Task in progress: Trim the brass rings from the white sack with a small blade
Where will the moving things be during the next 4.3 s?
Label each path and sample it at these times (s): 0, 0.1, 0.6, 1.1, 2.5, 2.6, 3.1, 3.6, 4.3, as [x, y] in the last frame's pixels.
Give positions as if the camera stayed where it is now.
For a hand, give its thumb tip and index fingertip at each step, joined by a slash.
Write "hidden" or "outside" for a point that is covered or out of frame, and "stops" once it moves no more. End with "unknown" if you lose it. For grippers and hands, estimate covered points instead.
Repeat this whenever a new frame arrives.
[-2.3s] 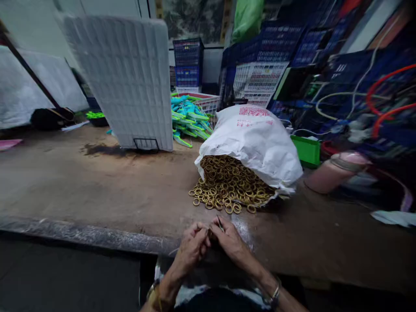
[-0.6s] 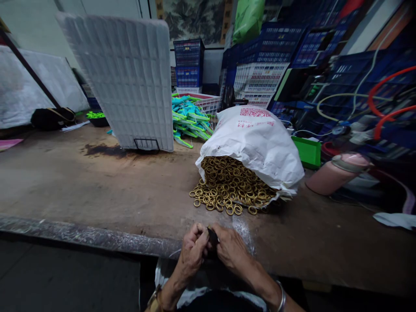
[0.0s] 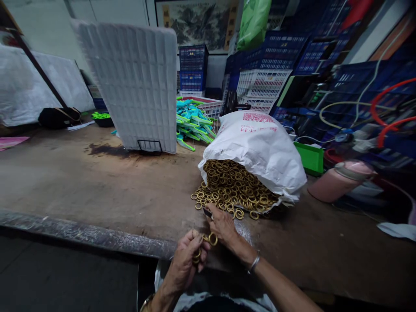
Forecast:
small trimming blade: [207, 212] [202, 212] [201, 219] [207, 229] [225, 225] [233, 224] [237, 228] stops
brass ring: [213, 239] [210, 238] [216, 253] hidden hidden hidden hidden hidden hidden
handful of brass rings: [197, 256] [195, 255] [207, 251] hidden hidden hidden hidden hidden hidden
brass ring: hidden hidden hidden hidden [222, 223] [224, 224] [225, 238] stops
left hand: [201, 233]/[202, 243] [199, 234]/[199, 244] [205, 248]/[200, 247] [197, 276]/[192, 282] unknown
right hand: [211, 218]/[205, 211] [206, 216]/[200, 208] [212, 223]/[204, 218] [218, 230]/[211, 227] [227, 228]/[222, 227] [226, 223]/[226, 228] [227, 235]/[230, 240] [228, 234]/[231, 244] [227, 233]/[226, 240]

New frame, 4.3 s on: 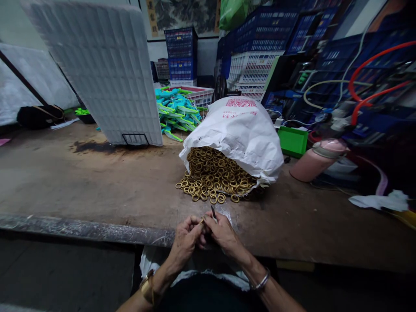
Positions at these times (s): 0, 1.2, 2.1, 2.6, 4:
small trimming blade: [213, 212] [218, 209] [215, 203] [209, 209] [209, 209]
brass ring: hidden hidden [203, 208] [197, 214] [201, 225]
left hand: [207, 223]/[205, 229] [201, 226]/[204, 235] [203, 211]/[202, 209] [197, 216]/[199, 219] [197, 223]/[197, 233]
right hand: [204, 216]/[205, 223] [224, 215]/[219, 209] [206, 206]/[208, 208] [200, 209]/[201, 214] [215, 216]/[210, 211]

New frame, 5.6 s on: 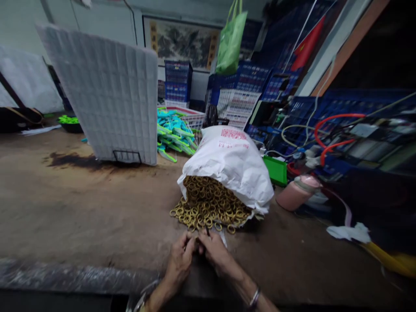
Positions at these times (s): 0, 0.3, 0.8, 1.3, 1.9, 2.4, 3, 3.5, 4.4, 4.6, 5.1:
small trimming blade: [208, 232] [205, 242] [197, 249] [211, 235] [211, 224] [210, 245] [210, 242] [200, 250] [217, 226] [218, 225] [218, 228]
brass ring: [196, 237] [193, 244] [192, 246] [197, 252] [183, 268] hidden hidden hidden hidden hidden hidden
brass ring: hidden hidden hidden hidden hidden [198, 246] [199, 246] [195, 249] [186, 267] stops
left hand: [197, 239]/[199, 250] [194, 241]/[194, 254] [193, 242]/[192, 252] [195, 250]/[195, 260] [188, 243]/[188, 250] [197, 244]/[197, 253] [199, 246]/[197, 255] [197, 246]/[196, 256] [193, 247]/[194, 243] [192, 244]/[192, 250] [200, 252]/[197, 246]
right hand: [199, 234]/[199, 244] [195, 239]/[196, 246] [206, 259]/[196, 251] [216, 241]/[210, 234] [214, 228]/[212, 224] [201, 241]/[201, 246] [204, 240]/[203, 250] [208, 259]/[198, 251] [219, 230]/[221, 227] [219, 230]/[219, 227] [219, 234]/[215, 225]

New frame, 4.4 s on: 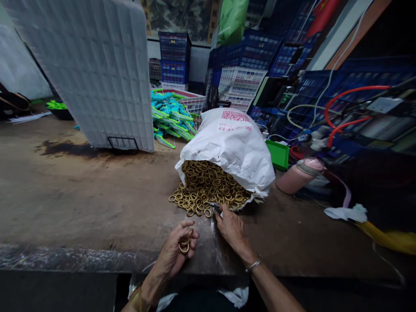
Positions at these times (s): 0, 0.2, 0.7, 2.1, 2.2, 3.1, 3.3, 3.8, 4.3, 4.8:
small trimming blade: [216, 209] [217, 208] [217, 211] [210, 238] [212, 238] [209, 236] [231, 216] [231, 214] [211, 226] [210, 226]
brass ring: hidden hidden hidden [200, 241] [201, 241] [206, 250] [207, 254] [193, 268] hidden hidden
brass ring: hidden hidden hidden [233, 215] [233, 215] [233, 215] [231, 216] [229, 219] [201, 248] [205, 249]
left hand: [191, 228]/[193, 224] [191, 226]/[191, 231] [198, 233]/[195, 227] [202, 242]/[200, 254] [203, 243]/[200, 255] [208, 250]/[205, 261] [205, 249]/[210, 263] [198, 247]/[200, 251] [196, 246]/[201, 240] [202, 248]/[205, 249]
right hand: [218, 212]/[220, 209] [218, 213]/[218, 209] [218, 215]/[214, 207] [201, 236]/[203, 244] [203, 235]/[204, 245] [221, 244]/[213, 237] [235, 223]/[234, 217] [233, 219]/[232, 216] [205, 241]/[207, 244] [202, 239]/[205, 243]

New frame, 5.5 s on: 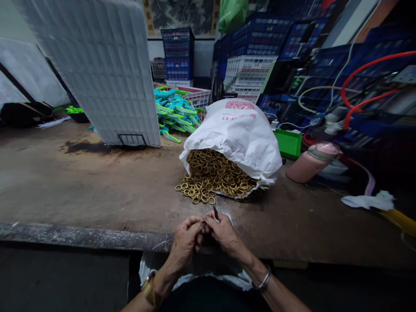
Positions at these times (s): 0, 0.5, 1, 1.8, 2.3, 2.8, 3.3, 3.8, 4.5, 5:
small trimming blade: [216, 213] [214, 214] [215, 218] [215, 209] [214, 196] [212, 202] [200, 226] [204, 220] [196, 228] [196, 230]
brass ring: [203, 222] [204, 224] [204, 221] [205, 262] hidden hidden hidden hidden hidden hidden
left hand: [203, 222]/[203, 222] [204, 223]/[205, 226] [204, 223]/[202, 226] [204, 264]/[201, 267] [186, 259]/[183, 261] [188, 262]/[181, 268] [193, 225]/[193, 232] [193, 225]/[195, 235] [190, 223]/[191, 227] [190, 225]/[191, 233]
right hand: [204, 217]/[205, 225] [203, 216]/[205, 224] [209, 217]/[207, 223] [221, 215]/[217, 209] [215, 201]/[217, 197] [215, 207]/[214, 204] [198, 227]/[197, 228] [195, 219]/[198, 229] [205, 235]/[195, 229] [204, 233]/[197, 229]

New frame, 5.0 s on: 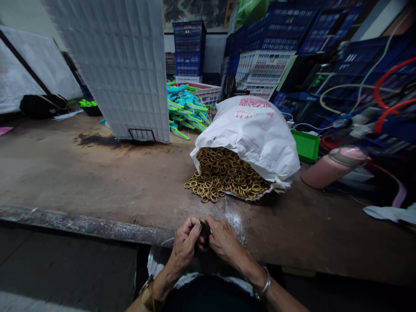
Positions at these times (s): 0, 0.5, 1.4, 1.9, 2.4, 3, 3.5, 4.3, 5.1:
small trimming blade: [205, 229] [192, 198] [199, 210] [194, 179] [204, 197] [216, 214] [221, 214] [212, 228] [197, 184]
brass ring: [200, 226] [188, 224] [179, 232] [177, 232] [182, 232] hidden hidden hidden hidden
brass ring: hidden hidden hidden hidden hidden [204, 220] [209, 222] [207, 220] [191, 229]
cluster of brass rings: [203, 188] [199, 184] [203, 202] [208, 206] stops
left hand: [201, 224]/[201, 232] [187, 219]/[189, 224] [179, 215]/[182, 227] [179, 215]/[182, 225] [185, 216]/[187, 218] [205, 223]/[206, 224] [210, 221]/[209, 229] [207, 223]/[205, 230] [191, 220]/[195, 222]
right hand: [213, 233]/[205, 228] [202, 199]/[194, 192] [207, 210]/[197, 195] [202, 177]/[196, 172] [202, 199]/[200, 202] [205, 217]/[208, 231] [210, 217]/[210, 229] [220, 234]/[210, 229] [203, 188]/[202, 186]

